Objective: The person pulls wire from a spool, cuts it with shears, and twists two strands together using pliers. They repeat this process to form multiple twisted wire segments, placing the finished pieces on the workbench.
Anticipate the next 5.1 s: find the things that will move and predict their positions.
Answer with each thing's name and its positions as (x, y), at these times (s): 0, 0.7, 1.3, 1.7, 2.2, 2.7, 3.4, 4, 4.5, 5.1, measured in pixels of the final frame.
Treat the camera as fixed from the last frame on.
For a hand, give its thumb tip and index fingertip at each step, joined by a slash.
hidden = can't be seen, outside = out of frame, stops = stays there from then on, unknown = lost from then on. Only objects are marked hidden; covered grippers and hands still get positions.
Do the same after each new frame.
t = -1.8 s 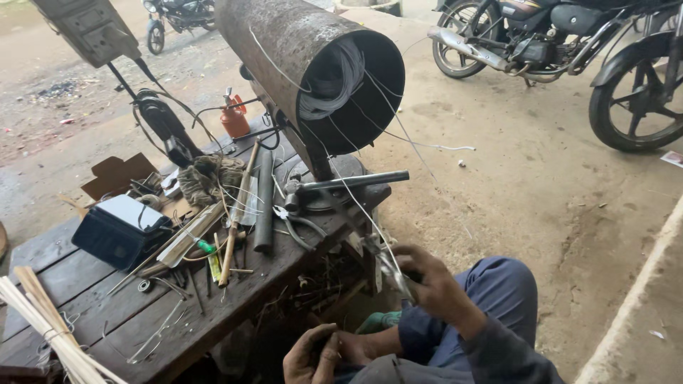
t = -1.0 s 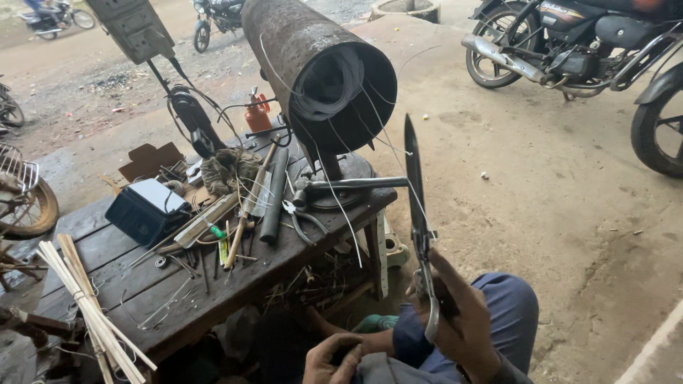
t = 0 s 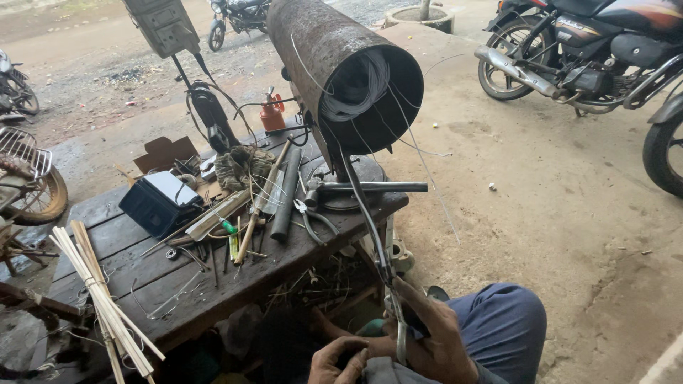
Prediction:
large metal shears: (382, 261) (471, 254) (539, 253) (512, 252) (495, 221) (501, 219) (488, 195) (478, 210) (468, 217) (460, 223)
white wire lead: (430, 176) (430, 176) (430, 176) (481, 176) (510, 153) (517, 149) (481, 137) (473, 150) (466, 162) (454, 174)
left hand: (362, 353)/(364, 345) (348, 309)/(352, 301) (435, 219)/(448, 185) (477, 197)/(493, 177) (510, 162)/(513, 144) (517, 162)/(520, 146) (501, 180)/(484, 144) (487, 166)/(474, 158) (482, 179)/(464, 171) (476, 191)/(457, 178)
right hand: (392, 327)/(400, 277) (453, 319)/(458, 299) (484, 280)/(498, 272) (469, 286)/(480, 259) (467, 267)/(483, 253) (475, 259)/(492, 263) (461, 227)/(485, 230) (460, 244)/(475, 249) (450, 250)/(462, 252) (441, 256)/(456, 256)

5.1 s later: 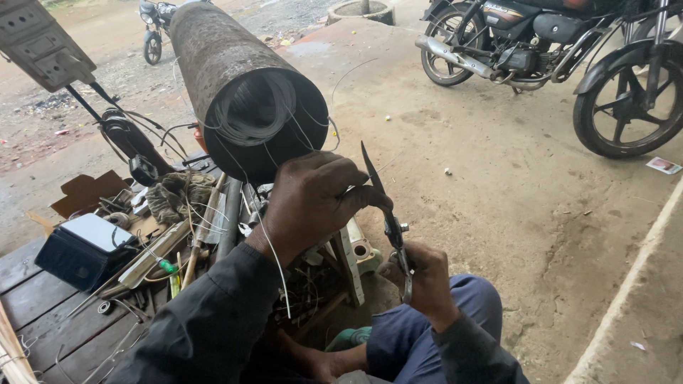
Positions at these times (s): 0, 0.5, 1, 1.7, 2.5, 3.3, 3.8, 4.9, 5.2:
large metal shears: (392, 227) (434, 224) (450, 225) (448, 225) (423, 234) (406, 245) (408, 244) (388, 268) (366, 272)
white wire lead: (357, 187) (346, 197) (362, 188) stops
white wire lead: (336, 139) hidden hidden (390, 162) (370, 178) (362, 192) (363, 196) (360, 164) (360, 164)
white wire lead: (275, 257) (275, 257) (275, 257) (275, 257) (275, 257) (275, 257) (275, 257) (275, 257) (273, 240)
left hand: (383, 201)/(362, 190) (400, 216)/(338, 203) (338, 186)/(314, 156) (384, 173)/(389, 157) (391, 205)/(373, 189) (375, 215)/(351, 206) (389, 229)/(334, 220) (265, 250)/(267, 229) (282, 245)/(284, 228)
right hand: (377, 265)/(393, 262) (399, 255)/(402, 259) (414, 265)/(434, 248) (426, 275)/(458, 261) (411, 280)/(433, 272) (395, 289)/(420, 283) (387, 283)/(409, 281) (360, 305)/(380, 270) (345, 316)/(361, 283)

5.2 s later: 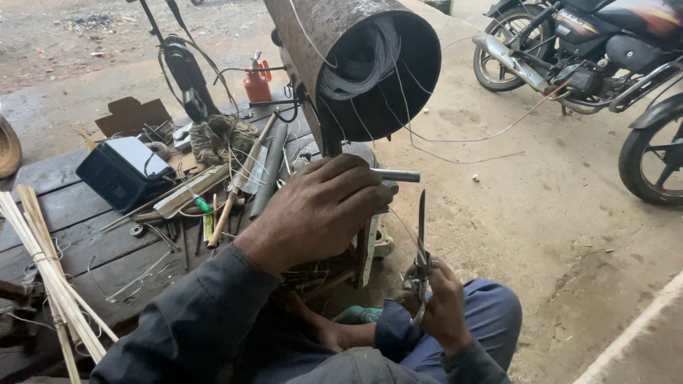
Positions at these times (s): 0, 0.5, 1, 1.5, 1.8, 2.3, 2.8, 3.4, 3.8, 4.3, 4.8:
large metal shears: (422, 256) (408, 261) (405, 258) (400, 244) (396, 243) (395, 247) (408, 247) (320, 208) (270, 182) (277, 183) (277, 183)
white wire lead: (379, 201) (393, 197) (400, 199) (393, 192) (382, 191) (378, 193) (351, 189) (350, 192) (350, 192) (352, 199) (357, 205)
left hand: (378, 208)/(386, 192) (384, 212)/(398, 192) (399, 216)/(404, 200) (413, 210)/(412, 184) (402, 207)/(395, 188) (401, 205)/(396, 188) (428, 225)/(387, 205) (409, 374)/(400, 352) (343, 261)/(328, 260) (345, 150)/(345, 165) (348, 143)/(354, 157)
right hand: (394, 293)/(412, 266) (387, 292)/(409, 281) (388, 291)/(411, 286) (395, 287)/(405, 287) (393, 286)/(401, 285) (386, 288)/(399, 287) (390, 282)/(393, 284) (314, 230)/(319, 242) (282, 198)/(282, 196) (359, 173)/(344, 183) (378, 242)/(368, 258)

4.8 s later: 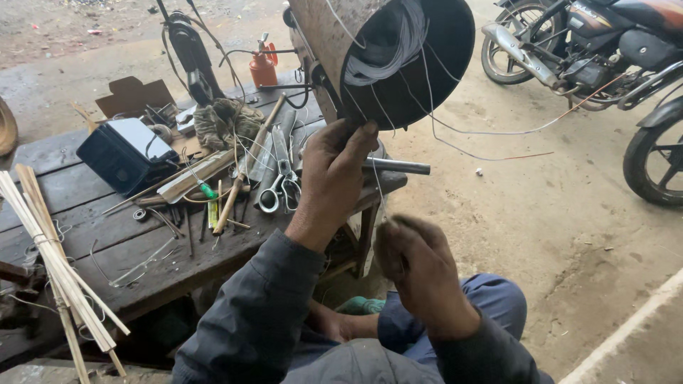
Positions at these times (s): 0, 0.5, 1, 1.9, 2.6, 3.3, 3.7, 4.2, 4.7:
white wire lead: (480, 158) (480, 158) (466, 172) (459, 175) (450, 155) (461, 184) (465, 190) (450, 200) (444, 196)
white wire lead: (507, 132) (507, 132) (474, 187) (496, 148) (503, 152) (492, 160) (495, 180) (466, 199) (459, 176)
white wire lead: (380, 192) (399, 209) stops
left hand: (369, 127)/(373, 143) (404, 137)/(426, 149) (436, 120)/(446, 132) (444, 122)/(451, 132) (444, 108)/(451, 140) (469, 113)/(464, 140) (470, 122)/(468, 149) (451, 141)/(451, 160) (436, 168)/(455, 164)
right hand: (394, 232)/(383, 247) (503, 119)/(473, 156) (452, 135)/(437, 145) (446, 147)/(437, 155) (593, 203)/(623, 183) (489, 173)/(503, 188) (634, 268)/(626, 266) (473, 264)/(470, 256) (472, 212)/(473, 201)

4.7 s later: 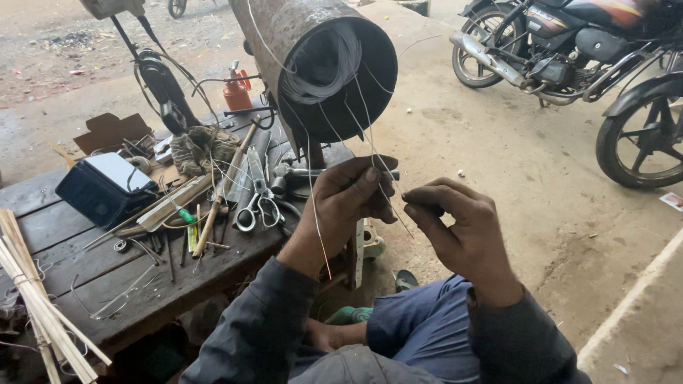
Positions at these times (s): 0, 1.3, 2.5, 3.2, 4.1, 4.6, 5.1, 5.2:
white wire lead: (384, 195) (384, 170) (361, 188) (358, 187) (349, 169) (337, 163) (338, 169) (331, 166)
white wire lead: (391, 176) (413, 172) (373, 182) (371, 180) (352, 159) (346, 153) stops
white wire lead: (315, 211) (315, 211) (331, 175) (322, 182) (328, 170) (319, 164) (327, 169) (323, 168)
left hand: (371, 170)/(393, 165) (390, 177)/(394, 183) (351, 212)/(359, 199) (345, 213)/(353, 201) (364, 205)/(372, 205) (362, 202)/(376, 195) (362, 205)/(375, 202) (362, 205)/(371, 203)
right hand: (411, 207)/(410, 197) (424, 205)/(426, 199) (384, 213)/(385, 203) (375, 208)/(375, 203) (384, 212)/(381, 207) (389, 206)/(393, 198) (397, 219)/(397, 209) (386, 234)/(409, 207)

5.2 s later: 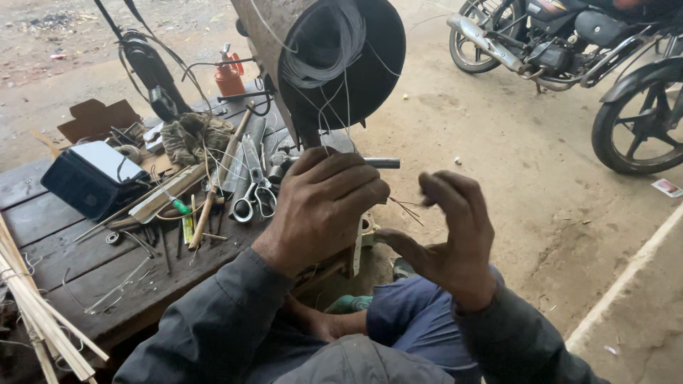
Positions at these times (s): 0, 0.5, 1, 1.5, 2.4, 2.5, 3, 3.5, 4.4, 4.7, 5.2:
dark-handled pliers: (275, 194) (275, 194) (275, 194) (275, 194) (275, 194) (275, 194) (291, 193) (317, 196) (450, 249) (437, 243) (426, 245)
white wire lead: (336, 155) (340, 155) (340, 154) (342, 153) (363, 163) (363, 163) (363, 163) (363, 163) (368, 168) stops
white wire lead: (350, 144) (353, 145) (352, 143) (353, 143) (369, 152) (369, 152) (369, 152) (369, 152) (366, 159) stops
white wire lead: (330, 157) (332, 158) (331, 156) (333, 155) (356, 162) (356, 162) (356, 162) (356, 162) (362, 166) stops
left hand: (370, 196)/(379, 194) (375, 195)/(386, 192) (379, 193)/(385, 192) (378, 194)/(386, 192) (250, 163)/(239, 148) (234, 172)/(231, 164) (279, 211)/(280, 200) (342, 197)/(345, 188) (388, 195)/(403, 193) stops
right hand: (395, 225)/(419, 197) (406, 215)/(396, 212) (411, 211)/(401, 211) (409, 216)/(410, 214) (344, 229)/(350, 219) (311, 234)/(320, 217) (299, 217)/(306, 205) (326, 237)/(323, 225) (433, 274)/(432, 251) (434, 284)/(424, 258) (429, 292)/(426, 275)

